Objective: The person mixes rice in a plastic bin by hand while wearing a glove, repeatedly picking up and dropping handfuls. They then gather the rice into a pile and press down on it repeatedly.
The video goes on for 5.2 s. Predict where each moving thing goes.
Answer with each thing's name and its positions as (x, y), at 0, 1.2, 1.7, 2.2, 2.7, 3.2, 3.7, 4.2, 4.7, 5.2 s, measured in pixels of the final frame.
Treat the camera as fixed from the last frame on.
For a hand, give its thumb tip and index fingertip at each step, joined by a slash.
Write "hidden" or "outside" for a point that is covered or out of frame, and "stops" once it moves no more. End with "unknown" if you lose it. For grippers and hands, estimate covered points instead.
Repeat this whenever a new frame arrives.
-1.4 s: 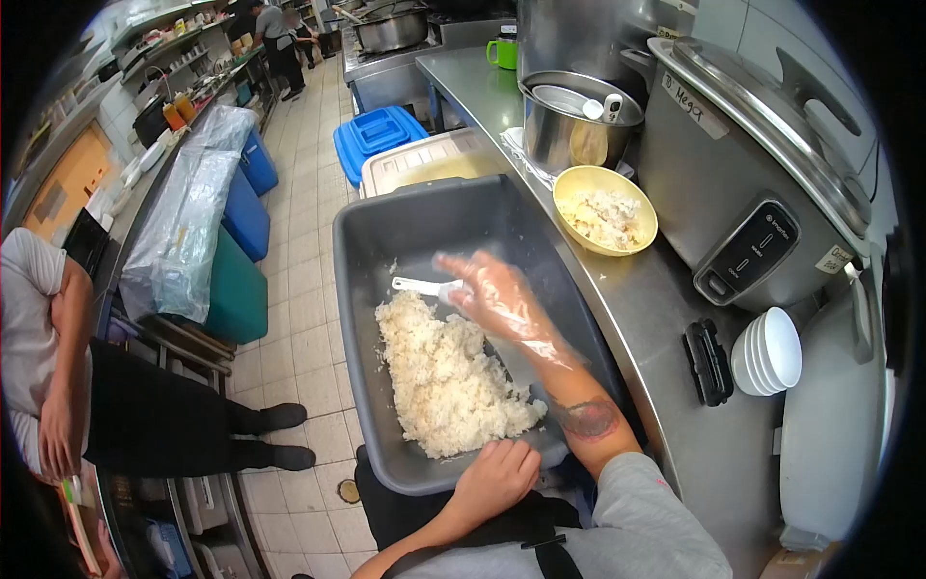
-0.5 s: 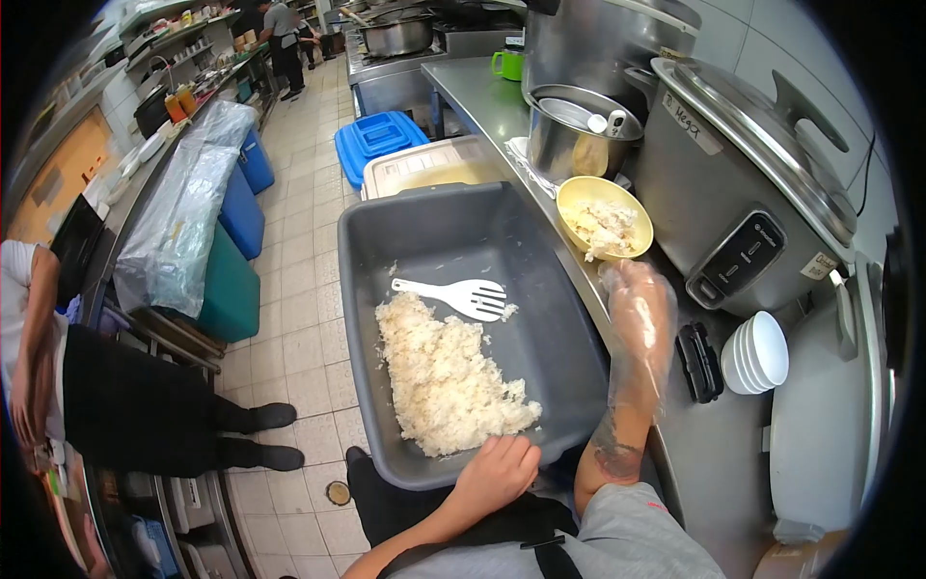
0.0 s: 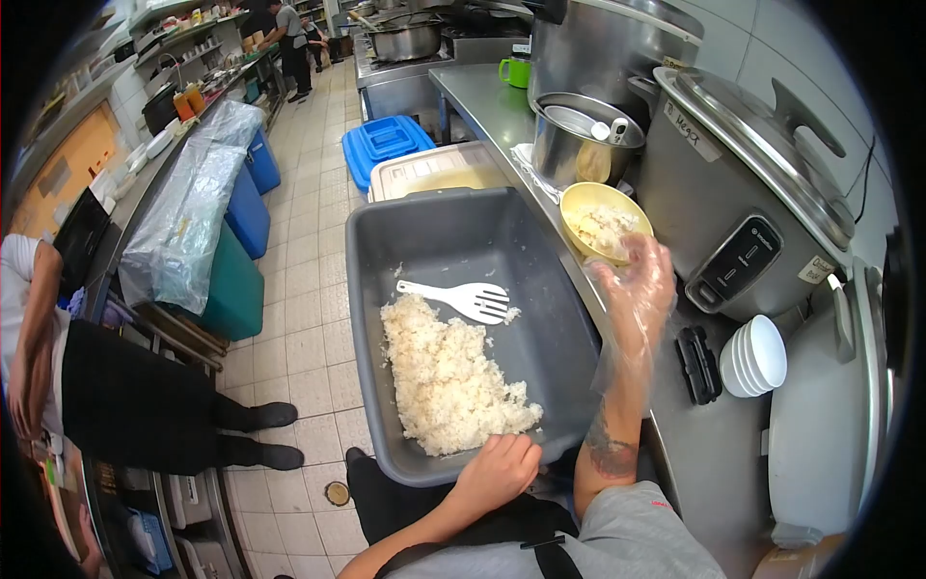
right hand: (601, 269)/(624, 238) (460, 369)/(461, 364) (454, 375)/(446, 366) (436, 322)/(441, 337) (444, 320)/(436, 330) (448, 335)/(433, 322) (436, 328)/(434, 337) (450, 306)/(434, 320) (444, 315)/(446, 325) (448, 327)/(444, 323)

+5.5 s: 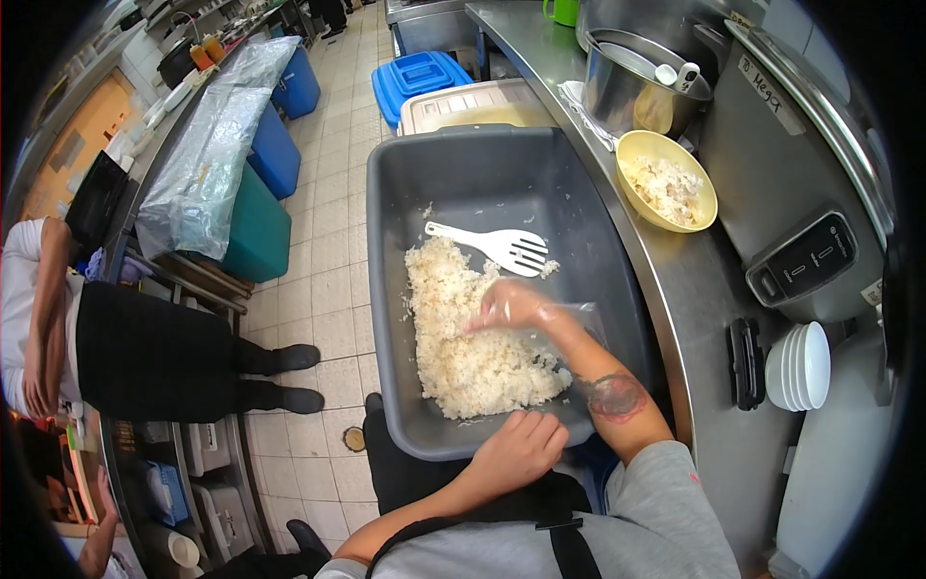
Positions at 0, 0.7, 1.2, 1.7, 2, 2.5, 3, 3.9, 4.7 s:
right hand: (473, 337)/(489, 320) (475, 291)/(489, 294) (506, 216)/(471, 257) (481, 264)/(484, 278) (481, 261)/(481, 270) (481, 265)/(477, 272) (479, 262)/(486, 288) (486, 285)/(491, 277) (497, 283)/(486, 275)

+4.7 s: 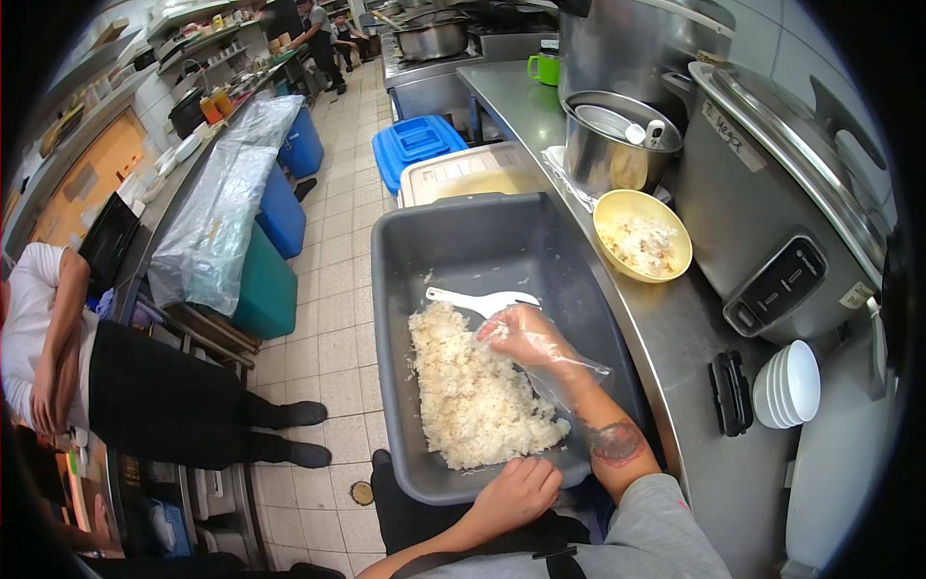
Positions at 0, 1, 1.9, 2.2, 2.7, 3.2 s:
cooked white rice: (472, 394) (432, 435) (432, 435) (432, 435) (449, 396) (449, 412)
left hand: (553, 488)/(549, 482) (553, 487)/(545, 485) (535, 437)/(522, 431) (535, 444)/(527, 457) (531, 472)/(517, 484) (535, 473)/(521, 482)
right hand: (491, 344)/(482, 337) (621, 182)/(625, 175) (459, 303)/(446, 285) (467, 304)/(462, 287) (435, 315)/(436, 308) (452, 394)/(447, 353)

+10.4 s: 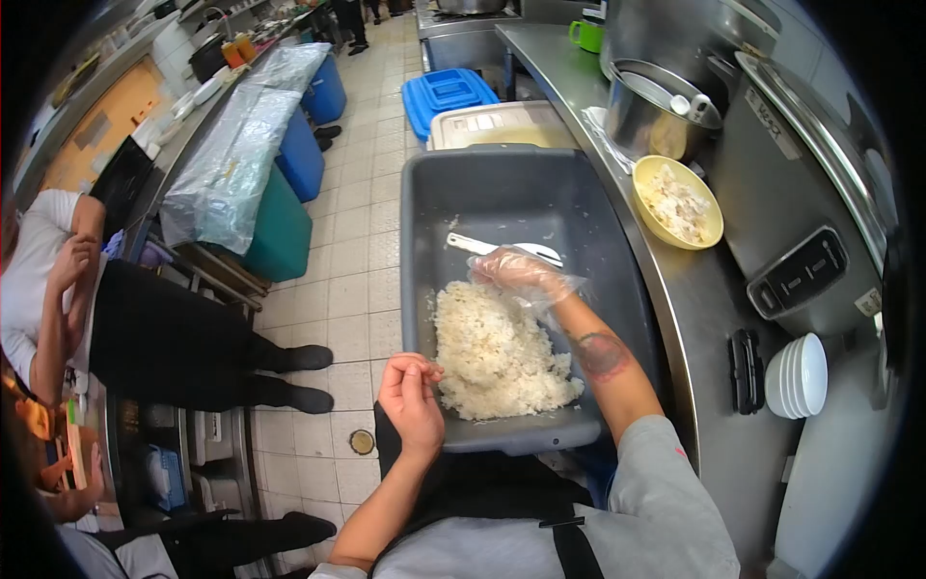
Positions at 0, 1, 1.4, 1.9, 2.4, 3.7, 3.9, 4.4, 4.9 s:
left hand: (413, 363)/(422, 371) (421, 367)/(429, 375) (431, 368)/(439, 377) (441, 367)/(447, 376) (582, 363)/(562, 366) (570, 429)/(560, 423) stops
right hand: (470, 260)/(476, 274) (529, 383)/(528, 350) (534, 371)/(522, 343) (503, 313)/(513, 333) (569, 232)/(540, 210) (489, 359)/(486, 345) (487, 350)/(492, 338) (502, 289)/(485, 309) (503, 304)/(491, 295)

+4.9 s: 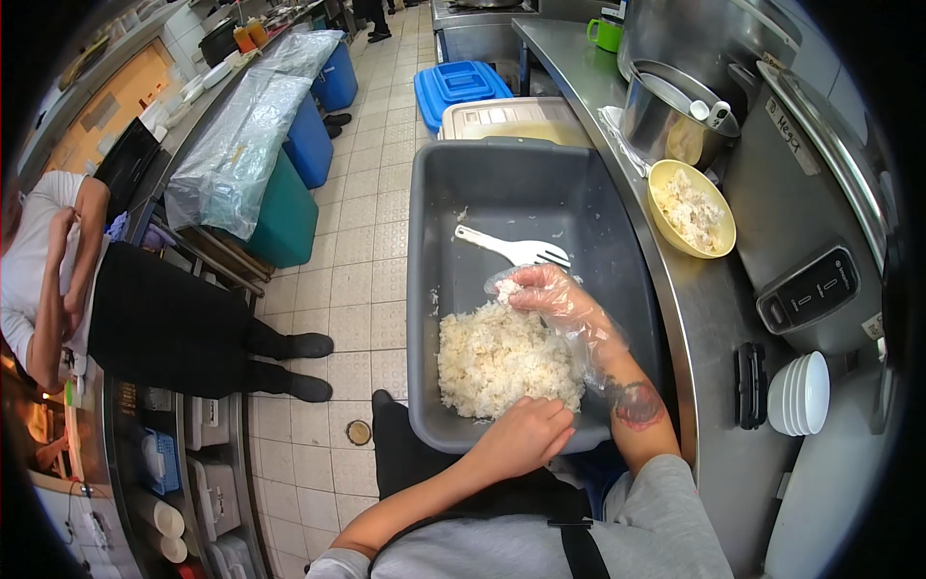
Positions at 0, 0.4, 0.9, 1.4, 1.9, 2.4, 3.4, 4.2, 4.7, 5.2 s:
right hand: (509, 303)/(497, 293) (506, 301)/(491, 292) (500, 299)/(508, 303) (512, 283)/(504, 273) (525, 277)/(506, 264) (531, 253)/(509, 284) (673, 173)/(678, 168) (636, 220)/(553, 160) (568, 218)/(521, 206) (528, 278)/(529, 294)

